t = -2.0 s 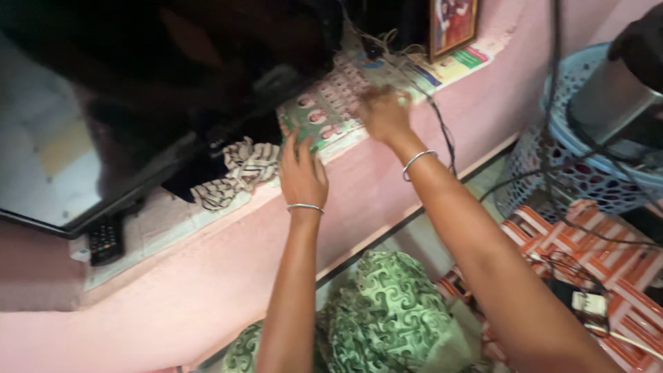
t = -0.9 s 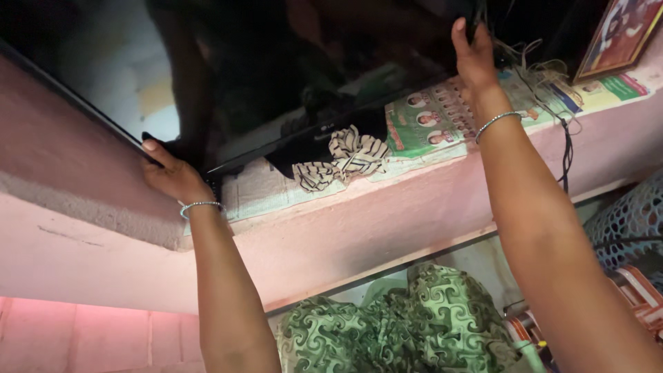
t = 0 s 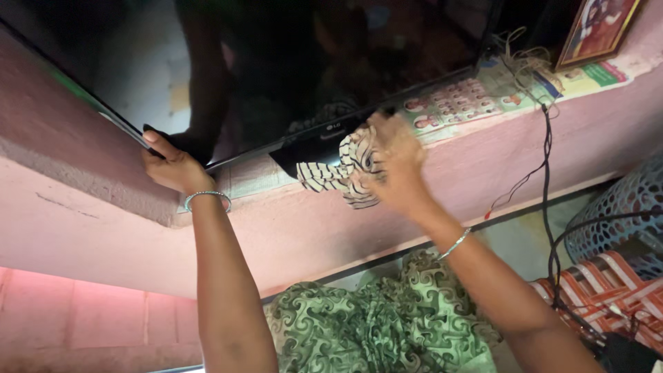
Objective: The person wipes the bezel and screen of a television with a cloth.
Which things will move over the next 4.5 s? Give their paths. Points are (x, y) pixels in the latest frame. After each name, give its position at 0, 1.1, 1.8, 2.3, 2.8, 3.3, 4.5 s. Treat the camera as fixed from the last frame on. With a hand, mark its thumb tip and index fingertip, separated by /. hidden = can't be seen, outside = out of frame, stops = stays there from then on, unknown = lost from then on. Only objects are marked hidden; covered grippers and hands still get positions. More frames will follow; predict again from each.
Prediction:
striped cream cloth: (350, 168) (352, 135) (371, 131) (383, 133) (369, 142) (402, 140) (379, 134)
left hand: (144, 132)/(168, 148) (305, 157)/(300, 147) stops
right hand: (360, 175)/(373, 123) (349, 145)/(353, 131) (372, 136)/(371, 129) (383, 136)/(386, 127) (372, 140)/(370, 130) (398, 123)/(401, 118) (379, 122)/(380, 124)

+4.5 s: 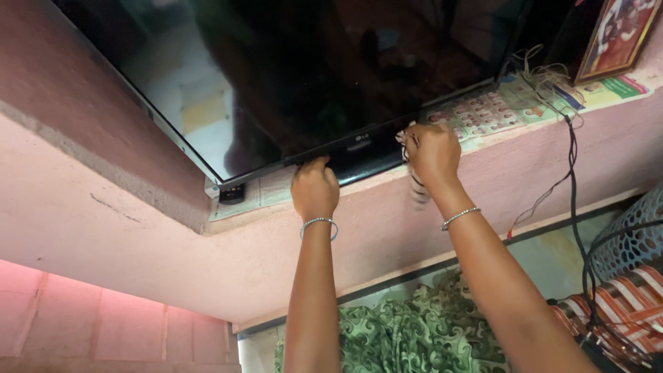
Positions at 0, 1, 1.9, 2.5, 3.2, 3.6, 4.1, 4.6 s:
striped cream cloth: (407, 145) (368, 180) (348, 196) (337, 192) (338, 195) (337, 192) (360, 183) (344, 208)
left hand: (324, 168)/(326, 158) (309, 187)/(315, 174) (306, 191)/(312, 178) stops
right hand: (404, 135)/(405, 137) (361, 170)/(359, 160) (330, 181)/(326, 172) (325, 180)/(321, 172) (325, 174)/(320, 169) (328, 179)/(323, 172) (359, 171)/(352, 162) (333, 169)/(331, 167)

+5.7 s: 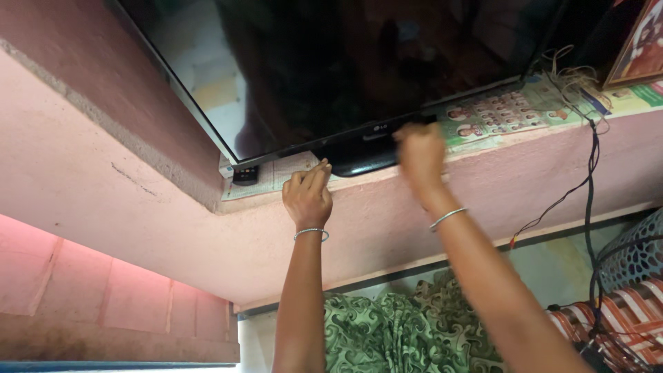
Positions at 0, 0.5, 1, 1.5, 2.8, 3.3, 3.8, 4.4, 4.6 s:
striped cream cloth: (402, 140) (406, 165) (346, 172) (417, 150) (236, 153) (316, 163) (299, 185) (377, 131) (305, 149)
black flat-screen television: (352, 47) (352, 47) (352, 47) (352, 47) (330, 41) (331, 43) (338, 43) stops
left hand: (320, 177)/(329, 166) (321, 177)/(328, 168) (322, 177)/(328, 167) (318, 177)/(325, 163) (237, 162)/(230, 148) stops
right hand: (405, 137)/(399, 135) (406, 145)/(402, 137) (344, 170)/(339, 162) (418, 140)/(417, 134) (242, 171)/(234, 157) (302, 151)/(298, 142) (279, 166)/(272, 152) (380, 131)/(377, 116) (297, 151)/(292, 141)

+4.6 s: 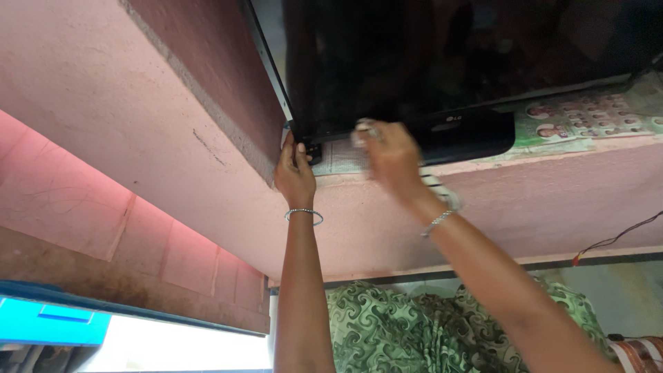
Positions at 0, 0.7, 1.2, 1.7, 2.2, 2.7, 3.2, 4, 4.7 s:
striped cream cloth: (371, 140) (418, 169) (439, 135) (402, 164) (515, 153) (406, 134) (581, 137) (516, 139) (468, 160)
black flat-screen television: (445, 33) (453, 32) (451, 37) (459, 27) (456, 33) (455, 32) (453, 31) (456, 33) (451, 37)
right hand: (362, 140)/(360, 129) (416, 140)/(412, 138) (439, 134)/(439, 123) (398, 151)/(389, 138) (524, 129)/(528, 119) (414, 142)/(406, 133) (595, 112)/(598, 98) (501, 129)/(500, 116) (488, 130)/(491, 118)

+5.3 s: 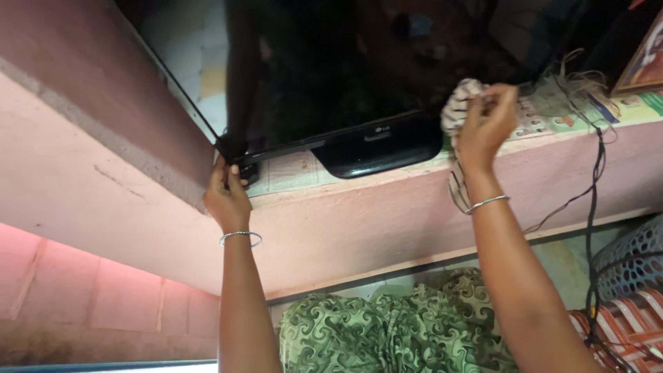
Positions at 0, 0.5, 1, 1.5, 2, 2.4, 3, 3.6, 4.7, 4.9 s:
striped cream cloth: (461, 119) (311, 106) (429, 29) (341, 13) outside outside (307, 2) (148, 14) (330, 141) (367, 124)
black flat-screen television: (357, 44) (369, 39) (370, 28) (360, 14) (358, 12) (355, 10) (349, 9) (359, 13) (361, 17) (369, 17)
left hand: (233, 166)/(223, 152) (236, 167)/(226, 155) (237, 166)/(227, 153) (179, 104)/(207, 114) (177, 99)/(206, 115) (176, 103)/(206, 119) (175, 103)/(206, 117) (165, 111)/(199, 117) (192, 112)/(214, 105) (213, 137)/(224, 136)
right hand: (476, 95)/(486, 94) (288, 139)/(282, 94) (441, 18)/outside (309, 58)/outside (271, 11)/outside outside (263, 21)/outside (117, 62)/outside (326, 159)/(318, 155) (364, 139)/(361, 136)

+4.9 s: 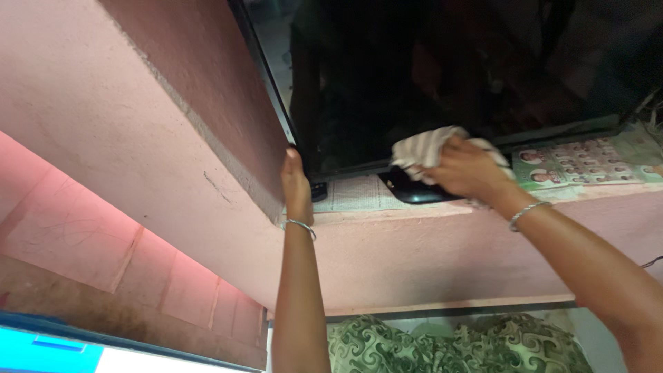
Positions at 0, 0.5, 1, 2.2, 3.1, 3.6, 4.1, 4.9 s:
striped cream cloth: (435, 153) (417, 145) (327, 94) (374, 147) (309, 42) (481, 52) (626, 60) (535, 142)
black flat-screen television: (451, 57) (451, 54) (451, 56) (452, 60) (448, 54) (440, 64) (437, 76) (442, 69)
left hand: (293, 150)/(298, 150) (279, 167)/(297, 153) (289, 163)/(299, 153) (295, 157)/(303, 153) (271, 89)/(280, 91) (265, 94)/(280, 112) (267, 100)/(279, 123) (269, 97)/(283, 119)
right hand: (431, 167)/(427, 164) (388, 170)/(376, 152) (289, 112)/(290, 90) (358, 163)/(343, 155) (280, 58)/(244, 5) unknown

